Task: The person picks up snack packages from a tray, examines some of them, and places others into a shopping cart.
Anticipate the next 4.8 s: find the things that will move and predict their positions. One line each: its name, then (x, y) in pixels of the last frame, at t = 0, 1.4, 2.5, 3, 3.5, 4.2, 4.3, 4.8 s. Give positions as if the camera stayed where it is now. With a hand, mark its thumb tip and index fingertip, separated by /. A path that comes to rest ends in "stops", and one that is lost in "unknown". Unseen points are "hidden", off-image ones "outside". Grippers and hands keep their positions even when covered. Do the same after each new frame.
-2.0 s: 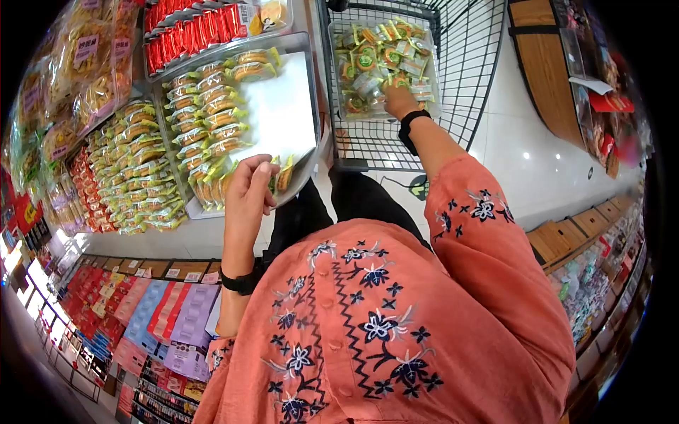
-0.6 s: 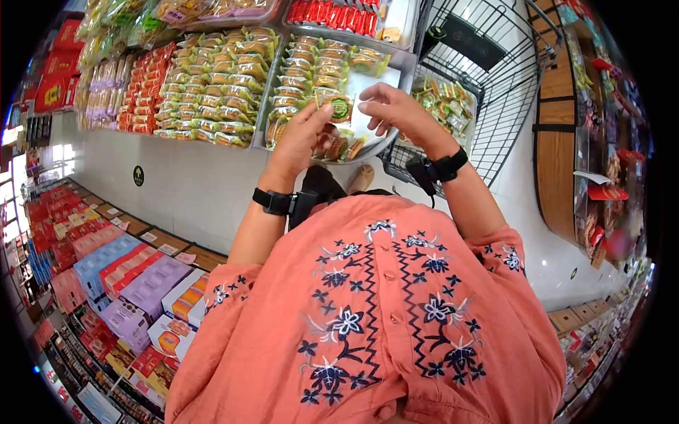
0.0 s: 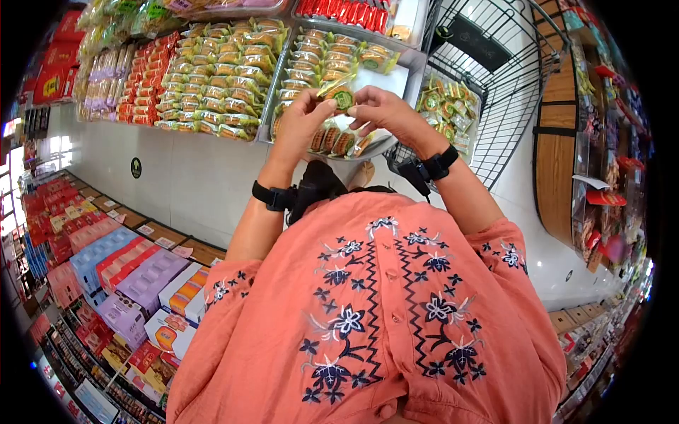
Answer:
green-edged wrapped pastry: (339, 99) (327, 106) stops
green-edged wrapped pastry: hidden hidden hidden (424, 123) (445, 114) (385, 106) (371, 105) (362, 108)
left hand: (333, 101)/(331, 95) (330, 121)/(325, 111) (362, 101)/(360, 100) (352, 118)/(352, 119) (381, 120)/(379, 112) (378, 110)/(379, 96) (362, 109)/(363, 96) (301, 83)/(308, 81)
right hand: (353, 108)/(352, 101) (344, 114)/(344, 115) (457, 108)/(455, 109) (434, 122)/(431, 124) (460, 116)/(455, 120) (425, 108)/(414, 104) (403, 108)/(394, 105) (371, 110)/(378, 104)

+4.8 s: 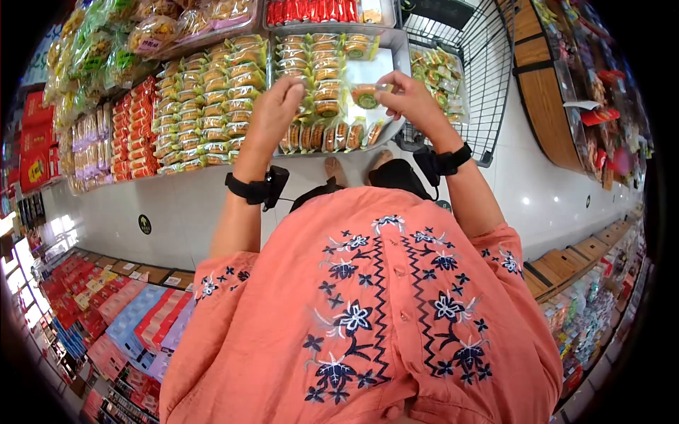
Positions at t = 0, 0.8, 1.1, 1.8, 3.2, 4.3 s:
green-edged wrapped pastry: (366, 96) (359, 108) (349, 110) (337, 107) (326, 114) (328, 113)
left hand: (303, 87)/(307, 85) (332, 117)/(326, 120) (329, 114)/(324, 118) (325, 119)/(318, 117) (327, 131)/(323, 119) (319, 125)/(314, 110)
right hand: (377, 96)/(379, 88) (369, 110)/(368, 101) (361, 113)/(357, 102) (349, 112)/(349, 100) (336, 114)/(340, 107) (345, 92)/(353, 69)

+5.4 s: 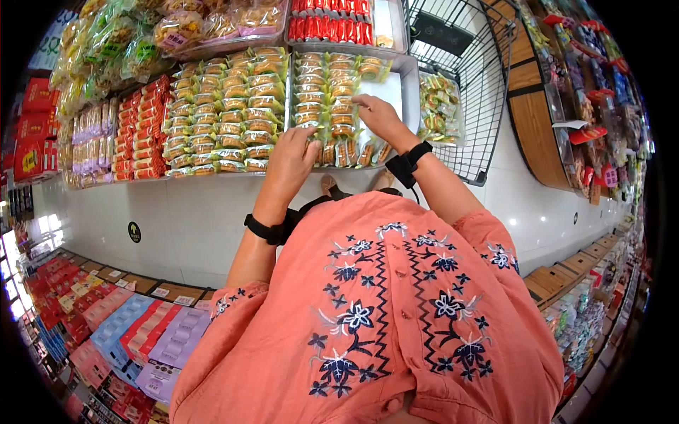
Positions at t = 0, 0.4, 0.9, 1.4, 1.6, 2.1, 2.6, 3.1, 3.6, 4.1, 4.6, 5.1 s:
left hand: (317, 144)/(312, 130) (319, 147)/(314, 135) (316, 147)/(310, 131) (311, 154)/(301, 138) (308, 156)/(300, 139) (309, 153)/(301, 138) (312, 151)/(304, 138) (312, 153)/(304, 139) (312, 155)/(304, 140) (313, 155)/(304, 141) (312, 155)/(304, 140) (311, 137)/(308, 123)
right hand: (362, 108)/(355, 100) (362, 110)/(355, 98) (354, 115)/(355, 99) (332, 79)/(325, 67) (330, 74)/(322, 60) (329, 71)/(315, 59) (325, 79)/(319, 73) (325, 88)/(317, 82) (323, 96)/(318, 88) (325, 96)/(317, 88) (329, 112)/(323, 111) (328, 123)/(321, 117)

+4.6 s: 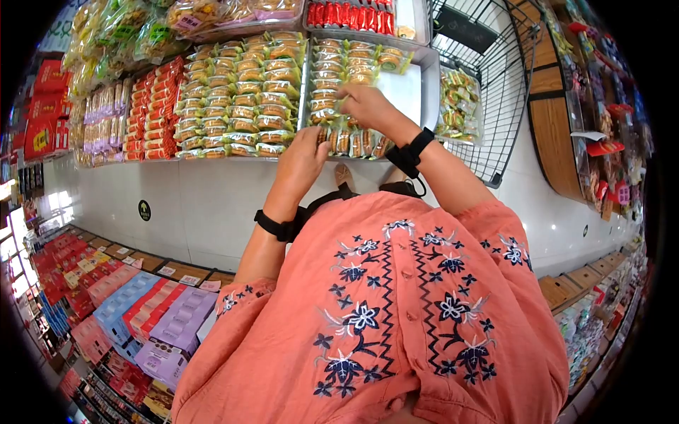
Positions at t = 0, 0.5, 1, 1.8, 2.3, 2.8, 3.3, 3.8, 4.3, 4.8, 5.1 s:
left hand: (325, 144)/(318, 128) (325, 125)/(323, 110) (325, 117)/(326, 107) (329, 75)/(331, 63) (329, 79)/(334, 72) (334, 80)/(335, 70) (346, 107)/(348, 93) (353, 123)/(356, 108) (370, 115)/(372, 100) (441, 102)/(439, 93) (461, 111)/(458, 101)
right hand: (345, 101)/(339, 99) (343, 111)/(337, 105) (348, 97)/(341, 92) (340, 97)/(336, 92) (350, 85)/(341, 82) (390, 73)/(383, 62) (389, 95)/(383, 87) (375, 101)/(373, 104) (413, 86)/(403, 82) (499, 98)/(495, 96) (476, 99)/(472, 100)

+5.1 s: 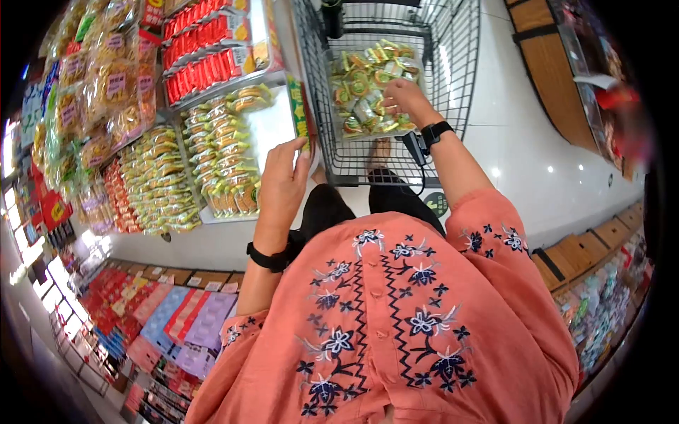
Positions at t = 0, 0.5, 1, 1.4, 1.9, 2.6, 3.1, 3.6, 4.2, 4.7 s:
green-edged wrapped pastry: hidden hidden (382, 106) (382, 106) (350, 93) (255, 139) (264, 106) (271, 98) (276, 93) (269, 98)
left hand: (305, 156)/(301, 142) (290, 158)/(290, 146) (313, 136)/(317, 128) (343, 139)/(347, 130) (300, 113)/(310, 104) (249, 145)/(252, 141) (257, 113)/(256, 102) (260, 101)/(266, 91) (266, 95)/(271, 86) (260, 102)/(265, 87)
right hand: (385, 87)/(384, 88) (391, 105)/(393, 98) (389, 107)/(387, 99) (391, 110)/(387, 103) (362, 84)/(364, 89) (268, 145)/(273, 137) (289, 130)/(290, 122) (298, 128)/(297, 120) (303, 128)/(302, 121) (287, 114)/(287, 103)

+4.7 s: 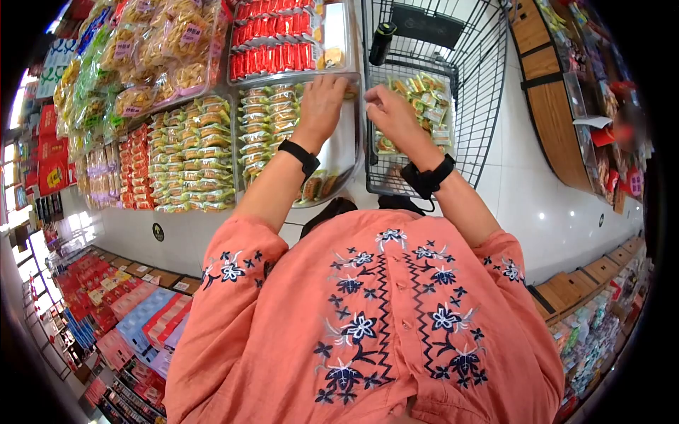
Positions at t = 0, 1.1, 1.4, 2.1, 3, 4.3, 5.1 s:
green-edged wrapped pastry: (348, 92) (329, 96) (328, 95) (324, 91) (344, 89) stops
left hand: (338, 94)/(347, 82) (312, 100)/(317, 87) (309, 96)/(314, 83) (304, 98)/(312, 83) (314, 123)/(310, 114) (401, 150)/(398, 147) (406, 147)/(402, 146)
right hand: (371, 107)/(370, 98) (343, 94)/(341, 92) (341, 91)/(342, 90) (339, 88)/(337, 86) (376, 78)/(374, 75) (431, 141)/(430, 140) (428, 145)/(424, 144)

